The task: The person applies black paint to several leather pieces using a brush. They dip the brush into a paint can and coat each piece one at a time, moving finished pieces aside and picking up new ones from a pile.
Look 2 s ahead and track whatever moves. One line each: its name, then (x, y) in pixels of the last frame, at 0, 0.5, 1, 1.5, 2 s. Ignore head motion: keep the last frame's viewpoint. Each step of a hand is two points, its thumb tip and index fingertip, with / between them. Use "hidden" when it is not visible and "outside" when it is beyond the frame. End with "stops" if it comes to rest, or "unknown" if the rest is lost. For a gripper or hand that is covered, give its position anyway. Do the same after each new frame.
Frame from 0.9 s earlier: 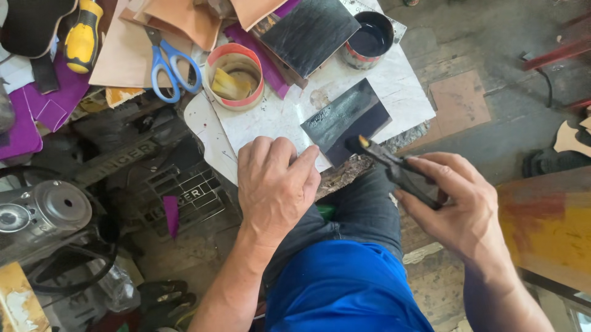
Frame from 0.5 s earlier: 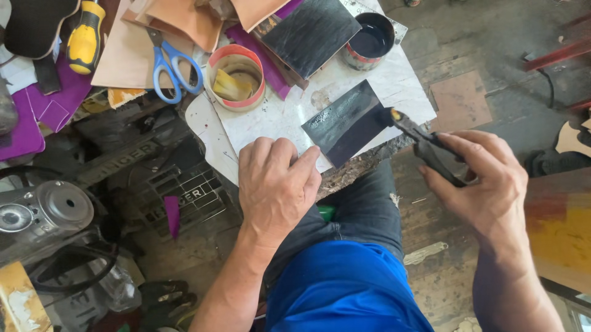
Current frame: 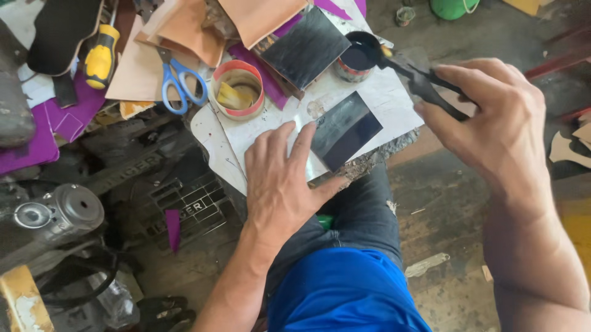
black clamp-handled sponge brush: (417, 81) (388, 54) (397, 50) (403, 52) (405, 52)
left hand: (345, 176)/(311, 124) (340, 177)/(321, 123) stops
right hand: (422, 103)/(438, 70) (397, 70)/(401, 45) (399, 73)/(409, 42) (405, 75)/(413, 44) (407, 71)/(416, 43)

